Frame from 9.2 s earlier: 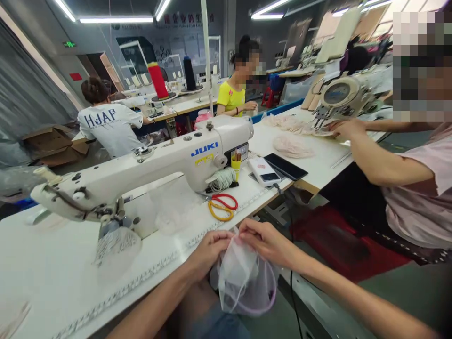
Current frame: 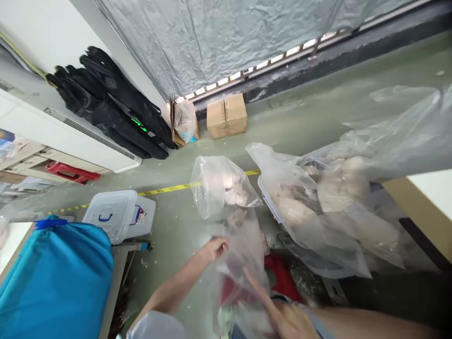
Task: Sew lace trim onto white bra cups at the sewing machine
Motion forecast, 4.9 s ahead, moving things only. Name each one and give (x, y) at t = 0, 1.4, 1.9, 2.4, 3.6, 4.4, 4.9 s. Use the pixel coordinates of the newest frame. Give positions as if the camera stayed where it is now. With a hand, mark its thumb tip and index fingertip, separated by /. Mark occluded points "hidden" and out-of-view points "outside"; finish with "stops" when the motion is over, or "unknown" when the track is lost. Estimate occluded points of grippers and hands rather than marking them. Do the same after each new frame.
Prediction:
white mesh bra cup pieces: hidden hidden hidden (377, 321) outside outside outside
large clear plastic bag: (240, 264) hidden hidden (247, 276) (263, 289) (265, 286) (273, 283)
purple paper ticket with QR codes: hidden hidden hidden (269, 294) outside outside outside

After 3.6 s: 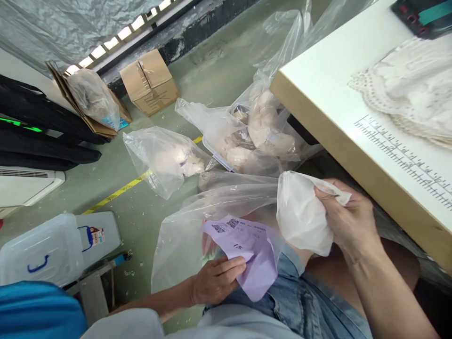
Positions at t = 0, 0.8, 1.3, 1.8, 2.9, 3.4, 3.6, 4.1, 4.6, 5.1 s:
white mesh bra cup pieces: (305, 213) (306, 213) (310, 217) (315, 218) (328, 239) outside outside outside outside outside
large clear plastic bag: (215, 226) (219, 223) (225, 219) (227, 219) hidden hidden (294, 230) stops
purple paper ticket with QR codes: (246, 252) (248, 250) (255, 253) (256, 250) hidden hidden hidden hidden hidden hidden
left hand: (238, 279)/(246, 269) (243, 282)/(252, 277) (258, 297)/(264, 282) (263, 297)/(267, 281) unknown
right hand: (312, 186)/(313, 192) (311, 189)/(312, 192) (310, 195)/(315, 197) (314, 195)/(320, 196) (340, 219)/(328, 212) outside outside outside unknown

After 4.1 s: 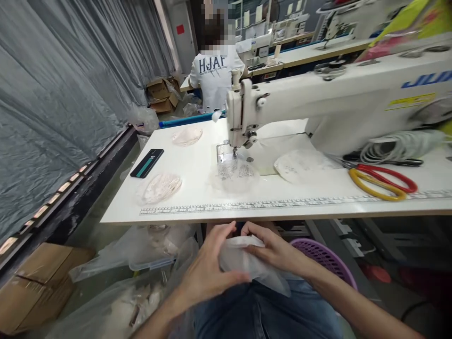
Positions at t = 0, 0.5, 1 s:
white mesh bra cup pieces: (249, 262) (268, 267) (273, 269)
left hand: (246, 274)/(234, 224) (268, 265)/(261, 263) (281, 272)/(263, 263)
right hand: (243, 245)/(245, 244) (281, 266)/(281, 264) (282, 258)/(280, 255)

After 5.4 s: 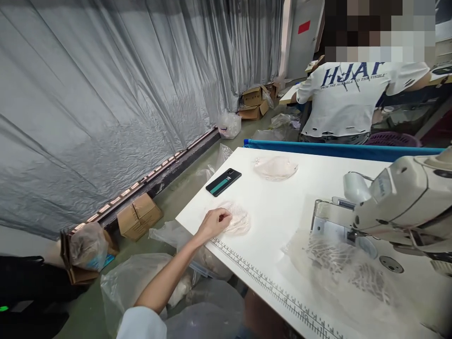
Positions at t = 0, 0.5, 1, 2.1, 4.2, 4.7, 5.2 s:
left hand: (231, 216)/(231, 223) (226, 219)/(237, 217) (237, 228)/(238, 227) outside (234, 224)/(236, 225) (234, 227)/(237, 225) (235, 223)/(233, 223)

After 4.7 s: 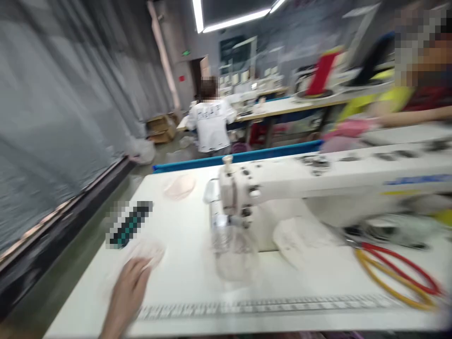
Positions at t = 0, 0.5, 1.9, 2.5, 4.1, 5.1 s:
white mesh bra cup pieces: hidden outside outside outside outside (134, 238)
left hand: (154, 266)/(158, 261) (155, 260)/(155, 260) outside outside (202, 335)/outside (125, 208)/(133, 214)

